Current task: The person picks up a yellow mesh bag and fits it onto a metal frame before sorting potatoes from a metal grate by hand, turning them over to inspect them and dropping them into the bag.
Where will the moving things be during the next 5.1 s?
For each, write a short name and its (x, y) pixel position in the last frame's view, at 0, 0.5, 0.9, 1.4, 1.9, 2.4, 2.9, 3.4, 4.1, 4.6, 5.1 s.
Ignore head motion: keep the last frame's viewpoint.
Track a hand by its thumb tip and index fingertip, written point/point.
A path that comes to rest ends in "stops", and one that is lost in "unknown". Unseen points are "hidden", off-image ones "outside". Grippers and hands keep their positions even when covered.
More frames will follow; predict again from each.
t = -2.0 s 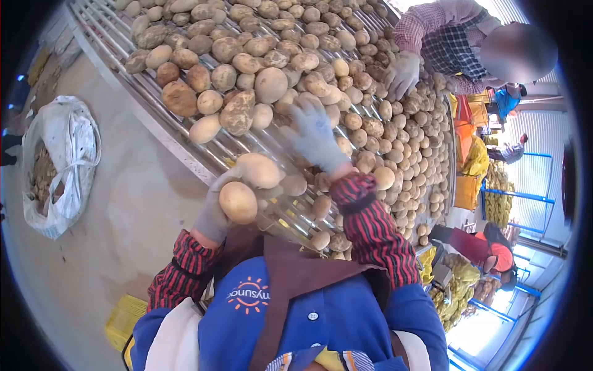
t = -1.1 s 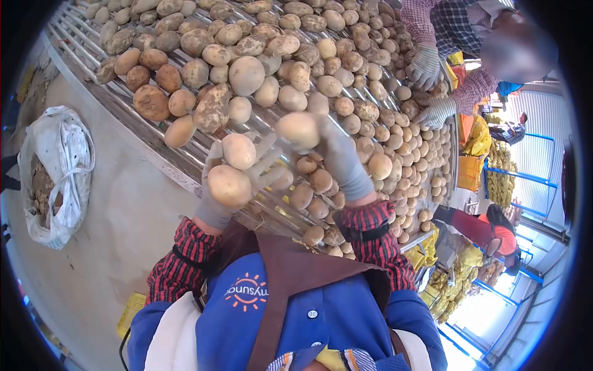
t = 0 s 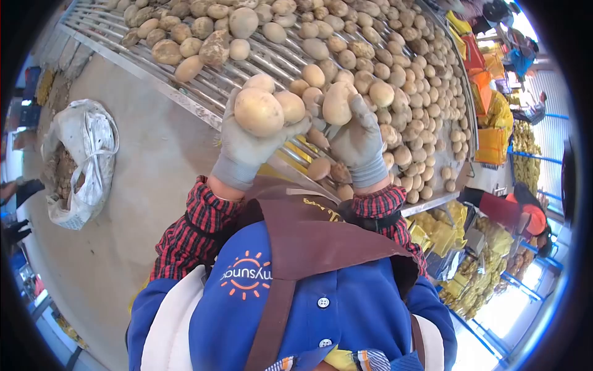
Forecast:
round tan potato: (258, 112) (401, 223) hidden hidden hidden hidden hidden hidden hidden hidden hidden
pale oval potato: (259, 85) (418, 192) hidden hidden hidden hidden hidden hidden hidden hidden hidden
yellowish oval potato: (289, 107) (415, 205) hidden hidden hidden hidden hidden hidden hidden hidden hidden
pale kidney-shaped potato: (338, 103) (428, 223) (415, 263) hidden hidden hidden hidden hidden hidden hidden hidden
smooth oblong tan potato: (188, 69) (188, 69) (188, 69) (188, 69) (188, 69) (186, 71) (184, 73) (172, 99) (223, 86) (201, 95) (223, 89)
large round beige potato: (244, 22) (244, 22) (244, 22) (244, 22) (244, 22) (244, 22) (250, 39) (277, 70) (263, 67) (223, 72) (290, 78)
large mud-patched potato: (215, 48) (215, 48) (215, 48) (215, 48) (215, 48) (215, 48) (247, 84) (258, 123) stops
left hand: (240, 87)/(273, 83) (413, 192)/(420, 203) (433, 255)/(427, 260) (360, 177)/(362, 176) (219, 107)/(217, 101) (197, 68)/(192, 40) (161, 60)/(179, 45) (160, 74)/(168, 73) (219, 46)/(239, 43) (198, 58)/(223, 54) (228, 56)/(239, 55)
right hand: (362, 96)/(333, 84) (433, 228)/(431, 213) (425, 267)/(422, 262) (431, 171)/(437, 162) (297, 131)/(303, 98) (328, 82)/(336, 70) (244, 43)/(244, 21) (264, 74)/(262, 52) (263, 31)/(248, 58) (281, 60)/(289, 50) (299, 35)/(312, 30)

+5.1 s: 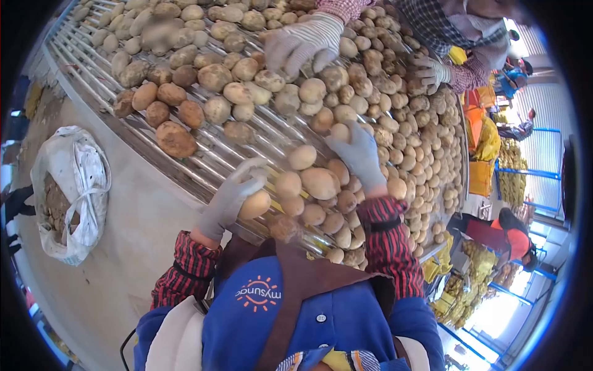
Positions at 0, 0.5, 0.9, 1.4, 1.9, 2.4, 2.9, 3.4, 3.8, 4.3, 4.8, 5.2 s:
smooth oblong tan potato: (253, 204) (203, 199) (201, 193) (206, 194) (292, 262) (363, 285) (399, 294) (412, 300) hidden hidden hidden hidden
beige oval potato: hidden (215, 167) (214, 161) (217, 164) (318, 246) (388, 277) (416, 292) (424, 301) hidden hidden hidden hidden
round blemished potato: hidden hidden (296, 128) (333, 161) (378, 225) (419, 279) (420, 302) (423, 322) (426, 311) (418, 283) hidden hidden
left hand: (261, 177)/(269, 167) (186, 155)/(221, 146) (184, 149)/(221, 142) (192, 157)/(227, 149) (298, 232)/(325, 237) (388, 266)/(396, 272) (422, 283)/(418, 292) (428, 296)/(424, 302) (421, 319)/(429, 301) (415, 295)/(415, 273) (142, 315)/(136, 298) (125, 261)/(130, 251)
right hand: (331, 141)/(342, 129) (311, 117)/(315, 95) (294, 129)/(300, 98) (335, 176)/(330, 140) (395, 218)/(377, 199) (421, 284)/(423, 267) (431, 300)/(429, 295) (426, 327)/(427, 314) (431, 316)/(431, 306) (427, 284)/(425, 271) (319, 288)/(312, 278) (271, 282)/(274, 270)

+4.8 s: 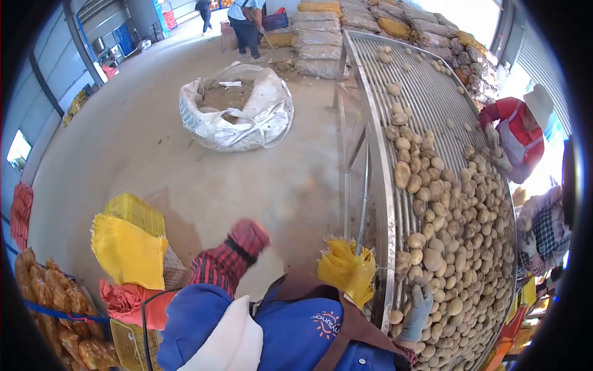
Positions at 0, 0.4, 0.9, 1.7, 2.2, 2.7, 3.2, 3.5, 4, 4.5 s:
large long orange-brown potato: (402, 174) (402, 174) (402, 174) (404, 175) (420, 209) (455, 265) (454, 276) (455, 293) (451, 282) (452, 285)
left hand: (290, 180)/(305, 173) (314, 163)/(323, 166) (388, 226)/(389, 230) (412, 181)/(409, 164) (429, 206)/(427, 197) (460, 258)/(467, 251) (465, 264)/(468, 265) (472, 274)/(468, 284) (458, 282)/(456, 283) (462, 263)/(466, 281)
right hand: (416, 288)/(416, 279) (390, 264)/(400, 258) (417, 311)/(429, 303) (427, 261)/(439, 247) (439, 263)/(453, 254) (456, 276)/(466, 267) (450, 284)/(468, 277) (456, 298)/(470, 296) (446, 285)/(466, 287) (465, 285)/(473, 280)

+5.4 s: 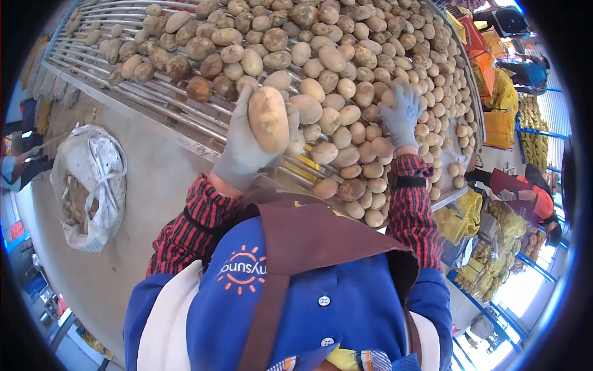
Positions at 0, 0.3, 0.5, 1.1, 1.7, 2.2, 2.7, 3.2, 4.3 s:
large round beige potato: (305, 109) (305, 109) (305, 109) (291, 104) (306, 124) (304, 134) (292, 161) (282, 182) (424, 249)
large long orange-brown potato: (269, 120) (265, 108) (261, 115) (212, 148) (245, 160) (248, 163) (250, 173) (231, 206) (367, 223)
left hand: (246, 89)/(275, 93) (246, 84)/(270, 82) (236, 89)/(267, 89) (186, 123)/(220, 117) (226, 117)/(273, 118) (230, 120)/(277, 121) (229, 133)/(275, 127) (209, 184)/(261, 156) (376, 193)/(392, 212)
right hand: (380, 104)/(385, 87) (276, 150)/(289, 144) (272, 159)/(277, 153) (295, 112)/(298, 83) (342, 107)/(309, 95) (304, 152)/(320, 96) (285, 194)/(312, 128) (293, 204)/(300, 136) (424, 252)/(423, 222)

